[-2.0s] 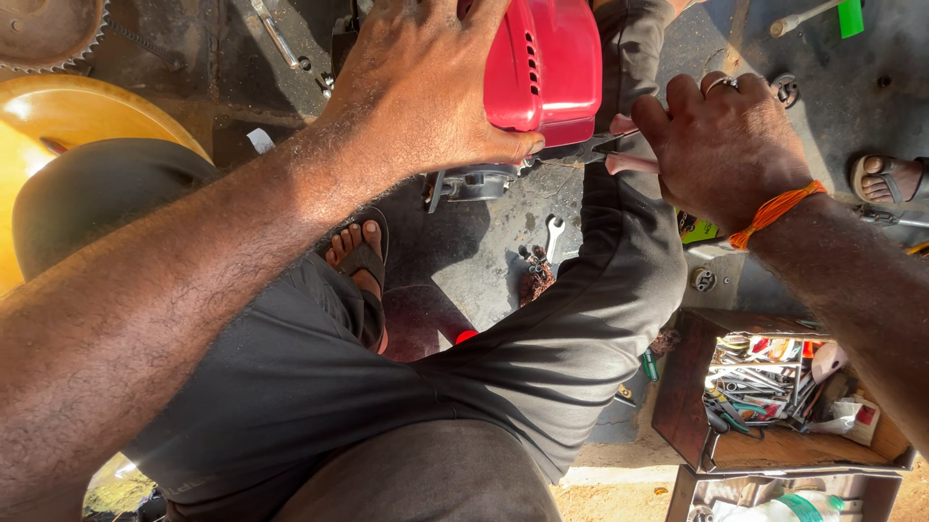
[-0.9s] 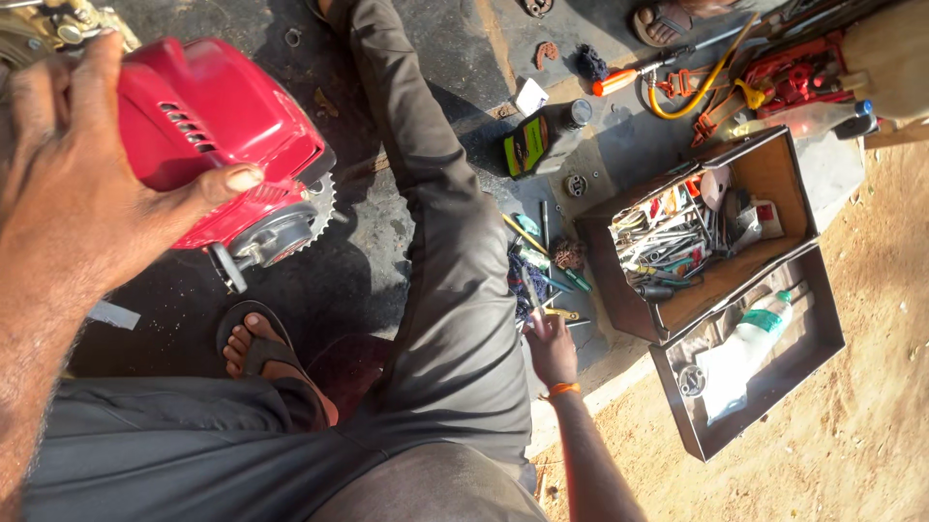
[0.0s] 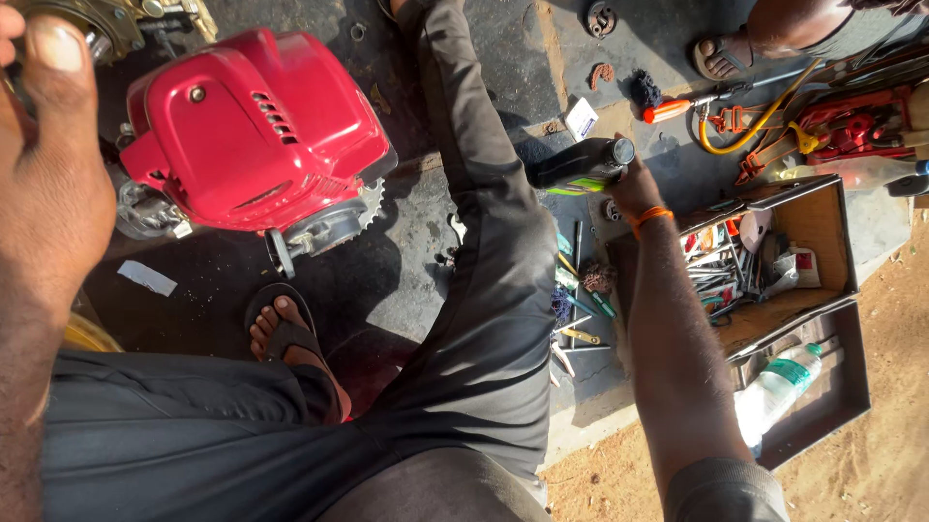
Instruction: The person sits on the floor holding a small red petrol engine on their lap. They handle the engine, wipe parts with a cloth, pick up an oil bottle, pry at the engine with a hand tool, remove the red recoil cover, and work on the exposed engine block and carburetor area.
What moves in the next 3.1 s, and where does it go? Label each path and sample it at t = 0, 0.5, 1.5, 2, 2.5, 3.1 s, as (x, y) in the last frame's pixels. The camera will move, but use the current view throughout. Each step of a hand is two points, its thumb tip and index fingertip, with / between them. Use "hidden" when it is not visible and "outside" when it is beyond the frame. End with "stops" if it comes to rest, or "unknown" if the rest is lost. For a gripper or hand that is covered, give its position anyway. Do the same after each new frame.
black oil bottle with green label: (581, 167) (583, 170) (598, 185) (589, 169) (582, 170) (646, 167)
left hand: (66, 123)/(37, 70) (44, 127)/(16, 74) (32, 186)/(1, 142) (3, 164)/outside (117, 160)/(66, 110) (720, 217)/(657, 113)
right hand: (596, 182)/(610, 134) (607, 167)/(641, 150) (606, 160)/(641, 154) (581, 179)/(661, 140) (568, 185)/(609, 145) (594, 217)/(660, 190)

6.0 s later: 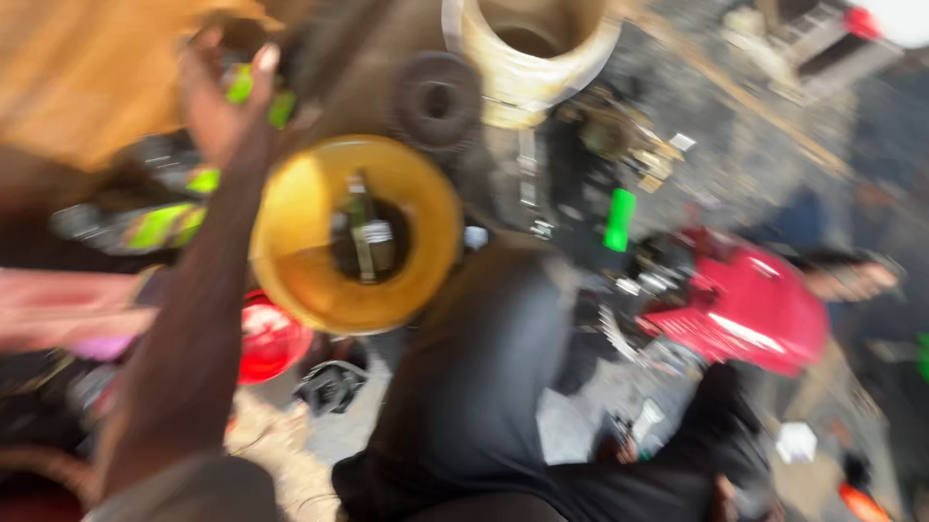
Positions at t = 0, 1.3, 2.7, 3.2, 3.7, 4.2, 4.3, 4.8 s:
small red petrol engine: (733, 304) (711, 310) (702, 293) (754, 413) outside (636, 506) (628, 491) (696, 366)
black oil bottle with green label: (250, 84) (297, 118) stops
left hand: (273, 61)/(219, 36) (688, 245)/(672, 257) (654, 231)/(651, 248) (703, 451)/(680, 350) (700, 435)/(677, 405) (573, 405)/(579, 410) (566, 401)/(570, 406) (634, 303)/(628, 308)
right hand: (730, 468)/(787, 479) (732, 386)/(693, 354) (753, 390)/(691, 327) (809, 418)/(736, 345) (786, 499)/(712, 430) (739, 490)/(675, 449) (738, 494)/(678, 457) (763, 377)/(739, 328)

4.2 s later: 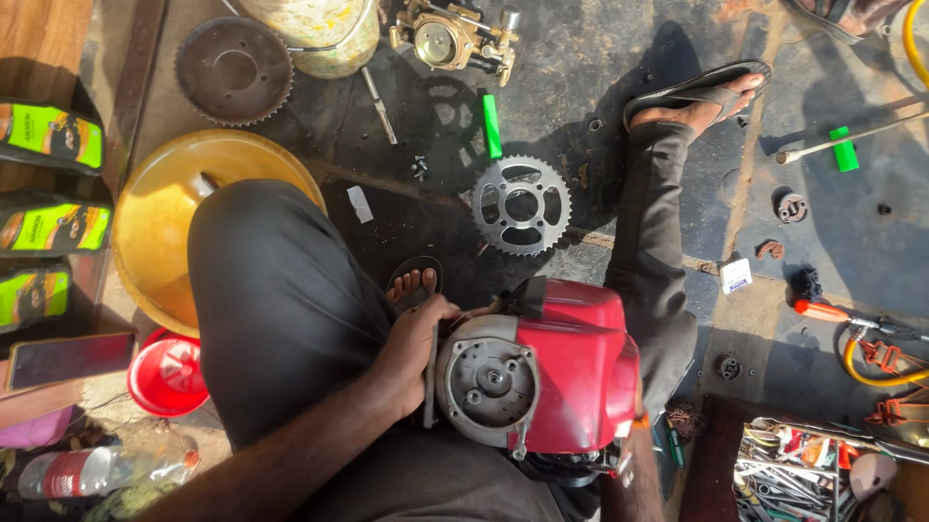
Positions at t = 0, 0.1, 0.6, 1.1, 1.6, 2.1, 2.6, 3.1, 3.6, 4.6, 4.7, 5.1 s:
small red petrol engine: (534, 377) (527, 367) (553, 225) (553, 197) (549, 191) (558, 189) (557, 192) (548, 194) (565, 179) (604, 173) (601, 175) (614, 200)
left hand: (451, 309)/(463, 312) (445, 308)/(454, 311) (458, 185)/(471, 195) (471, 206)/(480, 219) (473, 216)/(486, 225) (519, 214)/(488, 168) (540, 260)/(495, 164) (514, 119)/(476, 137) (508, 91)/(535, 121) (574, 43)/(586, 49) (580, 46)/(588, 58) (622, 77)/(628, 103)
right hand: (629, 324)/(569, 312) (634, 329)/(578, 319) (629, 211)/(606, 176) (598, 127)/(572, 155) (621, 103)/(578, 132) (795, 186)/(701, 164) (631, 342)/(658, 336) (663, 198)/(631, 201) (628, 217)/(670, 187) (564, 243)/(674, 232) (556, 244)/(666, 239) (563, 258)/(661, 265)

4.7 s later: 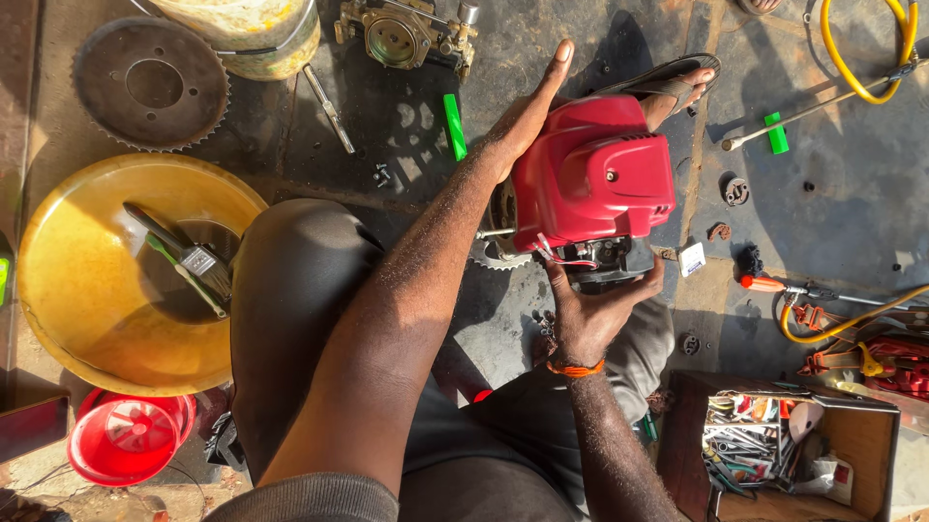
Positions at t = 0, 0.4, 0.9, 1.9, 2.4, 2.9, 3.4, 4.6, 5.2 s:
small red petrol engine: (585, 188) (597, 211) (591, 205) (608, 236) (583, 230) (599, 198) (601, 190) (591, 239) (626, 234)
left hand: (567, 64)/(562, 64) (610, 95)/(603, 110) (592, 87)/(595, 70) (659, 142)/(654, 142) (621, 126)/(617, 141) (602, 99)/(588, 122) (574, 99)/(559, 131) (602, 169)/(576, 171) (615, 194)/(590, 182)
right hand: (548, 263)/(657, 254) (554, 276)/(649, 277) (526, 279)/(642, 276) (522, 301)/(640, 305) (512, 307)/(617, 297) (563, 300)/(656, 257) (577, 294)/(659, 251) (566, 332)/(628, 311) (595, 294)/(675, 296)

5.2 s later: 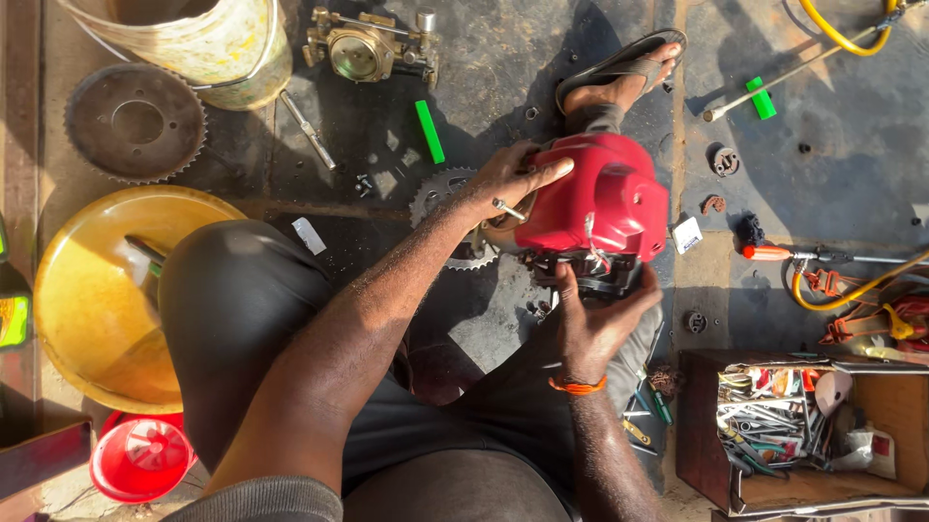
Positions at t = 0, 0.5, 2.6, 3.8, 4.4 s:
small red petrol engine: (588, 207) (515, 190) (472, 194) (491, 192) (480, 191)
teal T-handle wrench: hidden hidden (631, 335) (533, 114) (520, 111)
left hand: (566, 168)/(551, 163) (471, 131)/(475, 131) (288, 248)/(225, 225) (498, 166)/(497, 156) (491, 165)/(497, 149)
right hand: (558, 268)/(639, 262) (462, 274)/(560, 246) (622, 332)/(641, 331) (514, 117)/(533, 89) (500, 120)/(515, 85)

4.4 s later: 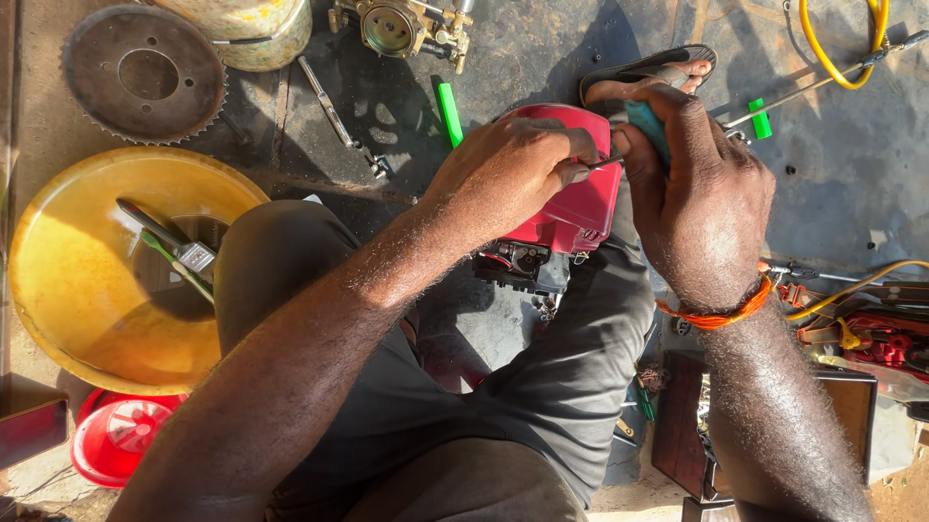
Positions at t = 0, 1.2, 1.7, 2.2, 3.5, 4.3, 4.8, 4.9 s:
small red petrol engine: (552, 196) (548, 181) (550, 166) (534, 189) (554, 151) (567, 189) (561, 193) (572, 197)
teal T-handle wrench: (643, 130) (624, 124) (587, 146) (584, 169) (604, 160) (650, 146) (650, 161) (645, 151)
left hand: (577, 173)/(582, 158) (567, 178)/(568, 173) (573, 201)/(543, 100) outside (588, 243)/(536, 127) (589, 252)/(533, 119) (541, 146)/(527, 115) (560, 164)/(557, 127)
right hand: (618, 135)/(644, 104) (606, 119)/(631, 112) (602, 118)/(624, 80) (612, 113)/(640, 75) (607, 174)/(601, 180) (668, 131)/(656, 107) (662, 153)/(624, 141) (672, 148)/(659, 91)

